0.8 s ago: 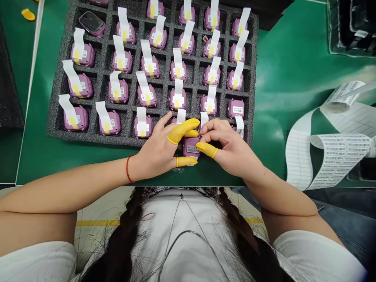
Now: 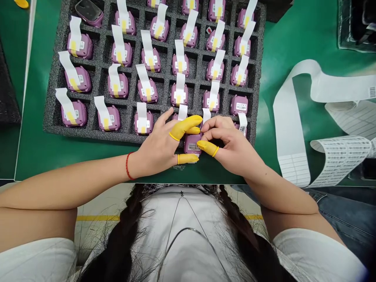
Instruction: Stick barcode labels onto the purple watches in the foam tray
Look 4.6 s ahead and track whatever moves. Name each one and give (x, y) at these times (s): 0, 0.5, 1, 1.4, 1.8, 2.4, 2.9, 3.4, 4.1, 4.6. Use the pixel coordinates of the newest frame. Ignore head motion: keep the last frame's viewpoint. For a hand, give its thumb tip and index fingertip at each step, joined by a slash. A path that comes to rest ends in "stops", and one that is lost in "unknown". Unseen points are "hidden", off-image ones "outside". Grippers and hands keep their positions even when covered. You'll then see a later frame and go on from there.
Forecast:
purple watch: (193, 144) (193, 144) (191, 144) (198, 137) outside outside stops
purple watch: (89, 12) (89, 12) (89, 12) (89, 12) hidden hidden hidden (182, 100) (191, 136) (190, 140)
small barcode label: hidden hidden hidden hidden hidden hidden hidden (193, 133) (191, 160) (193, 156)
left hand: (200, 161)/(205, 121) (200, 161)/(206, 122) (187, 155)/(198, 128) (196, 133)/(202, 121) outside (85, 21)/(95, 9) (82, 5)/outside (169, 83)/(178, 66) (187, 128)/(199, 122) (177, 147)/(201, 139)
right hand: (200, 142)/(201, 148) (202, 139)/(204, 143) (190, 138)/(198, 141) (224, 118)/(216, 131) (219, 118)/(213, 130) (216, 123)/(214, 132) (214, 125)/(211, 132) (211, 132)/(207, 130) (209, 153)/(189, 158) (194, 151)/(191, 155)

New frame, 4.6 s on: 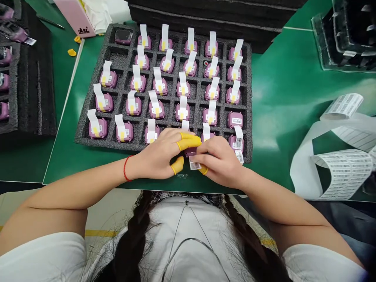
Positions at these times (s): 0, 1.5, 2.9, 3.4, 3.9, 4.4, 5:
small barcode label: (194, 164) hidden (195, 153) (195, 153) (195, 152) hidden hidden
left hand: (181, 156)/(201, 148) (191, 153)/(199, 143) (196, 159)/(198, 135) (196, 160)/(198, 137) (196, 160)/(197, 137) (197, 160)/(199, 137) (198, 164)/(199, 141)
right hand: (195, 159)/(192, 162) (198, 154)/(193, 152) (199, 148)/(202, 154) (200, 149)/(202, 154) (200, 149)/(202, 154) (190, 150)/(198, 145) (198, 141)/(201, 150)

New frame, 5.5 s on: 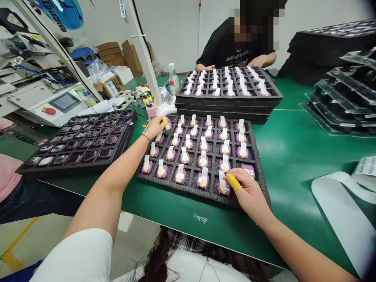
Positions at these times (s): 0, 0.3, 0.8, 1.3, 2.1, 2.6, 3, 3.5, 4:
purple watch: (172, 120) (172, 120) (188, 147) (212, 189) (217, 191) (216, 191) (216, 192) (217, 196) (214, 199)
small barcode label: hidden hidden hidden hidden hidden hidden hidden (221, 193) (222, 186)
left hand: (171, 121)/(171, 120) (169, 121)/(167, 118) (178, 116)/(175, 113) (213, 193)/(214, 184) (211, 191)/(214, 191) (212, 193)/(215, 192) (211, 191)/(213, 193) (211, 193)/(214, 195) (213, 203)/(217, 187)
right hand: (226, 176)/(225, 183) (226, 176)/(224, 184) (227, 176)/(225, 184) (215, 188)/(216, 184) (216, 198)/(214, 198) (217, 193)/(211, 191) (217, 195)/(212, 199) (227, 188)/(228, 191) (224, 183)/(228, 189)

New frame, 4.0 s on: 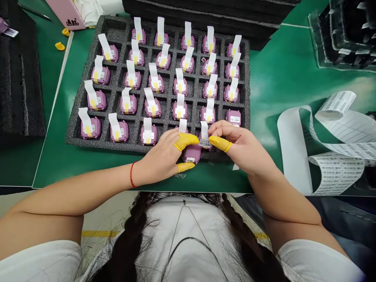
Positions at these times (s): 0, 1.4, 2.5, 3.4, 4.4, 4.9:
purple watch: (192, 153) (192, 153) (192, 152) (200, 137) (108, 23) (108, 23)
small barcode label: (205, 143) (194, 153) (193, 156) hidden hidden hidden
left hand: (193, 162)/(198, 144) (196, 159)/(200, 140) (192, 164)/(200, 137) (199, 130)/(204, 118) outside unknown
right hand: (207, 139)/(212, 145) (199, 149)/(201, 154) (194, 139)/(200, 149) (213, 138)/(208, 142) (255, 161)/(251, 141) (255, 140)/(244, 133)

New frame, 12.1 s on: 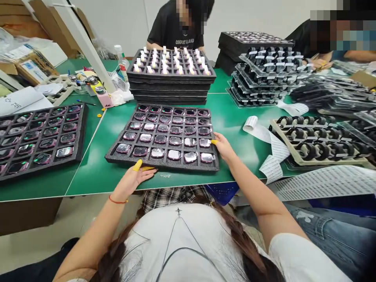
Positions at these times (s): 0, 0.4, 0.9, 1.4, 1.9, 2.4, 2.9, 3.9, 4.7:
purple watch: (190, 157) (186, 147) (186, 140) (179, 154) (181, 151) (182, 150) (181, 150) (182, 150) (180, 156)
black foam tray of watches: (167, 136) (160, 129) (160, 124) stops
left hand: (144, 158)/(151, 164) (149, 160)/(144, 170) (184, 143)/(187, 141) (179, 152)/(179, 144) (179, 153)/(181, 151) (180, 152)/(180, 151) (180, 151)/(181, 151) (180, 150)/(180, 151) (182, 158)/(180, 142)
right hand: (210, 141)/(209, 132) (204, 129)/(201, 123) (196, 132)/(192, 133) (181, 147)/(181, 147) (182, 153)/(180, 151) (183, 149)/(180, 150) (184, 148)/(179, 149) (183, 150)/(181, 152) (184, 145)/(186, 148)

